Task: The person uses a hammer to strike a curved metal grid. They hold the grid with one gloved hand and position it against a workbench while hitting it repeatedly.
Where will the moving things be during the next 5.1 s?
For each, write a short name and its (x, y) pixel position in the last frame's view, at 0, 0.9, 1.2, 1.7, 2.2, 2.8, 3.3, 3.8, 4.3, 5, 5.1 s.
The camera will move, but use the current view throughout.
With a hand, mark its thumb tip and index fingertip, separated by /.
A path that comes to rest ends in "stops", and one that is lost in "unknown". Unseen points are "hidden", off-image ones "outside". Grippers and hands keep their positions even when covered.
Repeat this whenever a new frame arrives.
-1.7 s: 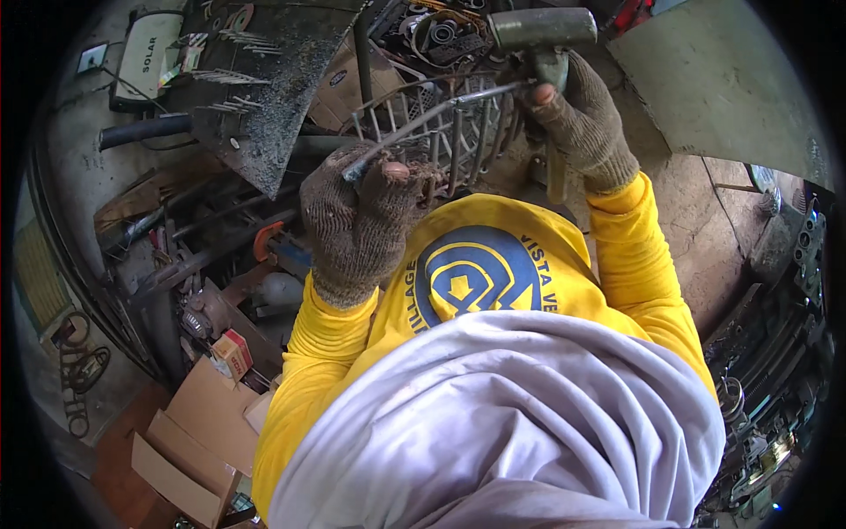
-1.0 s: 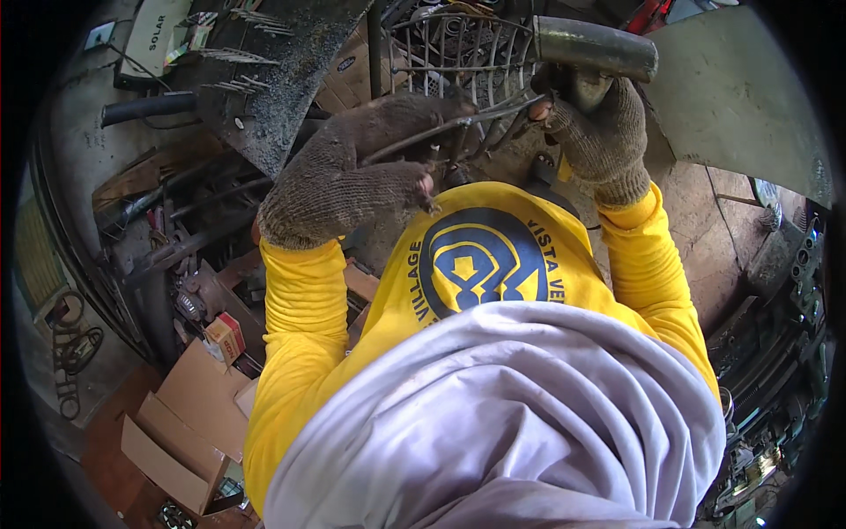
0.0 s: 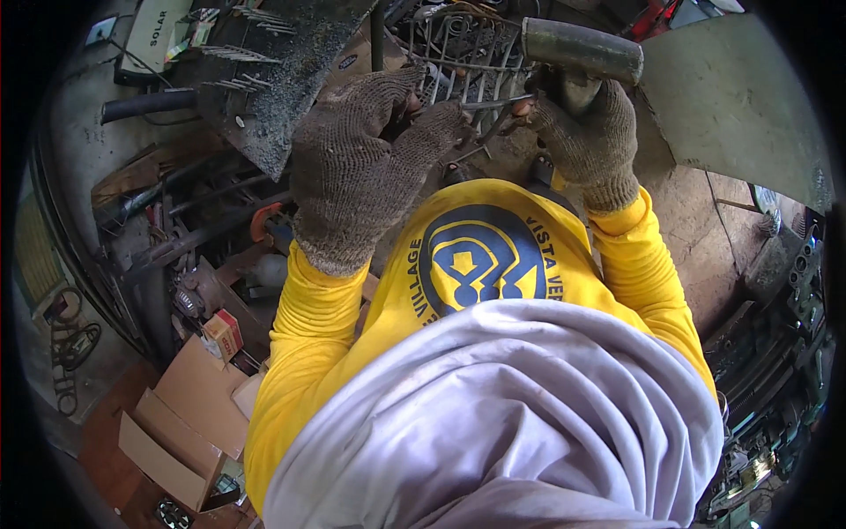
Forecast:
curved metal grid: (465, 82) (471, 111) (470, 106) (455, 88) (454, 67) (429, 65) (419, 49) (457, 50) (481, 105) (454, 22) (431, 29)
metal hammer: (579, 85) (579, 63) (576, 48) (591, 35) (650, 8) (496, 56) (527, 72) (628, 17) (606, 32) (627, 75) (550, 68)
left hand: (457, 124)/(421, 110) (423, 143)/(410, 133) (430, 146)/(424, 138) (395, 126)/(396, 114) (404, 102)/(392, 88) (407, 100)/(394, 82) (384, 87)/(370, 71) (389, 111)/(385, 89) (400, 124)/(400, 99) (473, 97)/(477, 85) (465, 95)/(464, 80)
right hand: (510, 116)/(543, 77) (537, 69)/(545, 57) (530, 54)/(543, 46) (571, 39)/(563, 35) (583, 54)/(550, 12) (512, 102)/(486, 104) (544, 118)/(494, 117) (586, 55)/(574, 42) (593, 58)/(590, 40) (643, 115)/(598, 72) (562, 123)/(530, 93)

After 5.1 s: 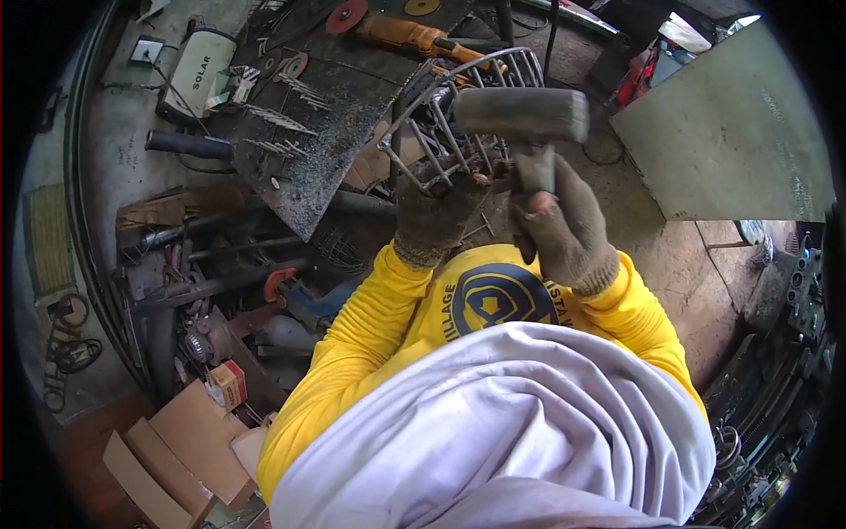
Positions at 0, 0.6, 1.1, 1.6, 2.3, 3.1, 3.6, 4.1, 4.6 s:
curved metal grid: (452, 126) (419, 110) (428, 115) (409, 99) (406, 132) (407, 128) (389, 101) (427, 137) (442, 159)
metal hammer: (533, 159) (517, 152) (518, 135) (548, 129) (475, 141) (489, 153) (477, 162) (538, 155) (590, 95)
left hand: (476, 179)/(475, 167) (467, 171)/(461, 145) (457, 170)/(449, 150) (435, 158)/(429, 136) (441, 173)/(436, 145) (436, 179)/(425, 153) (446, 188)/(436, 157) (441, 201)/(433, 167) (434, 227)/(427, 201)
right hand: (539, 197)/(521, 177) (507, 206)/(505, 177) (516, 182)/(505, 175) (544, 169)/(516, 163) (490, 175)/(477, 177) (494, 188)/(476, 182) (484, 210)/(493, 192) (531, 187)/(511, 181) (566, 121)/(557, 109)

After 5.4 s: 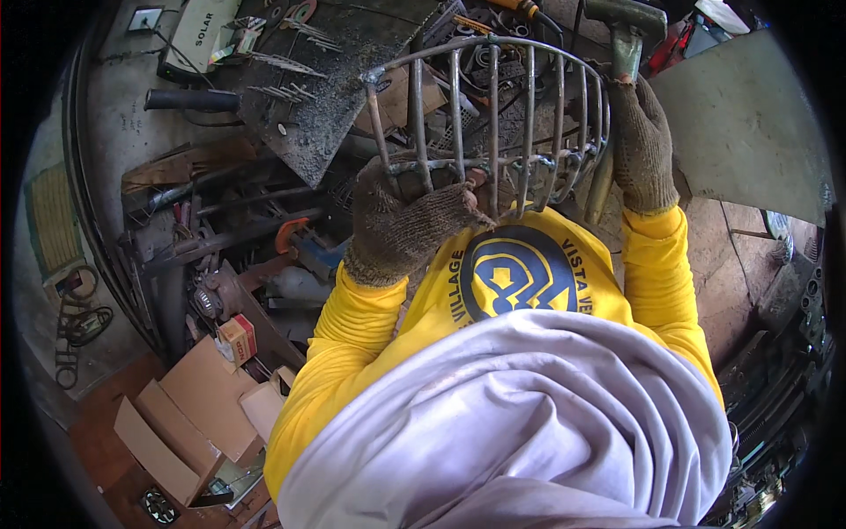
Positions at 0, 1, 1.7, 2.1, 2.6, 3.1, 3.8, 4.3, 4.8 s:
curved metal grid: (494, 130) (482, 100) (462, 60) (434, 43) (436, 53) (413, 55) (409, 38) (417, 80) (405, 39)
metal hammer: (624, 63) (643, 75) (650, 78) (570, 72) (566, 69) (527, 91) (455, 131) (483, 91) (496, 120)
left hand: (463, 201)/(462, 168) (461, 151)/(456, 145) (464, 118)/(456, 99) (439, 95)/(435, 87) (456, 103)/(445, 92) (418, 101)/(416, 93) (454, 103)/(437, 80) (437, 109)/(427, 104) (433, 110)/(409, 88)
right hand: (618, 75)/(597, 69) (619, 83)/(609, 69) (602, 116)/(551, 114) (566, 117)/(526, 116) (569, 118)/(519, 113) (525, 136)/(495, 130) (472, 185)/(466, 161) (492, 131)/(471, 133) (496, 167)/(482, 139)

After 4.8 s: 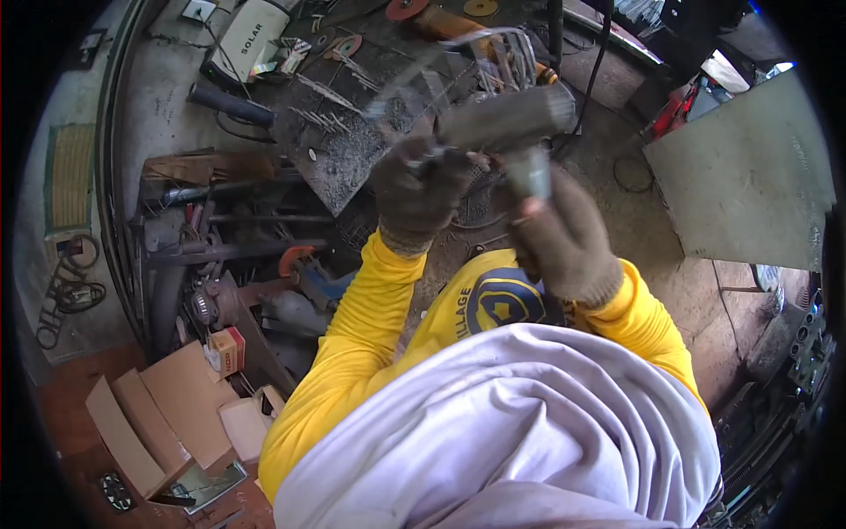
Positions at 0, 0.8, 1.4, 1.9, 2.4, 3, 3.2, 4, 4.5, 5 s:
curved metal grid: (456, 86) (486, 104) (473, 110) (473, 119) (459, 103) (464, 96) (472, 111) (495, 169) (504, 188) (506, 202)
metal hammer: (524, 164) (672, 155) (582, 122) (554, 137) (590, 127) (602, 127) (616, 118) (641, 122) (606, 149) (612, 159)
left hand: (470, 150)/(453, 128) (474, 154)/(470, 142) (472, 160)/(465, 143) (487, 166)/(477, 146) (455, 154)/(450, 134) (472, 152)/(465, 133) (472, 167)/(462, 146) (469, 214)/(464, 193) (477, 234)/(471, 215) (454, 174)/(456, 151)
right hand: (520, 199)/(509, 178) (602, 171)/(553, 149) (581, 148)/(545, 154) (554, 173)/(522, 165) (588, 155)/(546, 145) (596, 156)/(559, 149) (613, 144)/(570, 141) (628, 139)/(605, 132) (605, 160)/(586, 152) (588, 165)/(586, 160)

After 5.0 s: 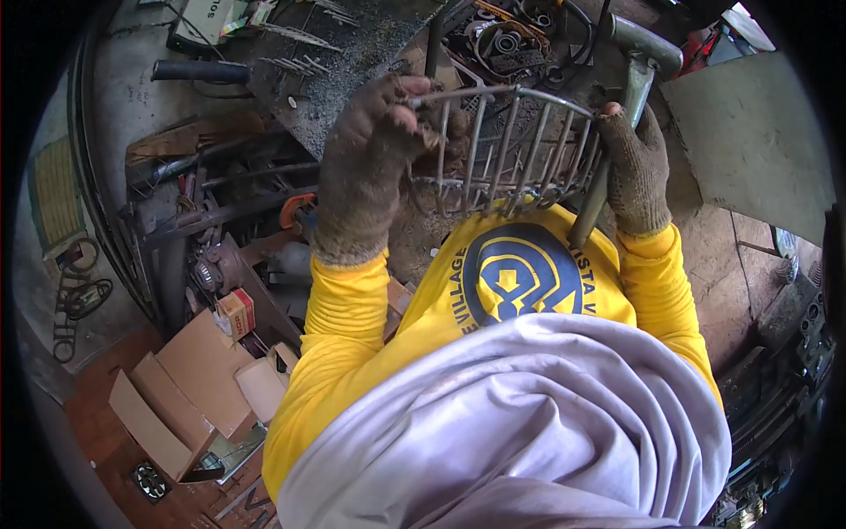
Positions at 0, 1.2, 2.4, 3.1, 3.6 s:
curved metal grid: (505, 148) (515, 143) (504, 112) (491, 104) (486, 100)
metal hammer: (633, 98) (641, 101) (632, 88) (650, 112) (646, 109)
left hand: (431, 120)/(435, 90) (458, 156)/(465, 139) (413, 129)/(415, 128) (381, 129)/(393, 128) (375, 134)/(389, 129)
right hand: (605, 103)/(601, 98) (612, 100)/(609, 94) (618, 79)/(599, 83) (638, 116)/(624, 109) (636, 114)/(619, 110)

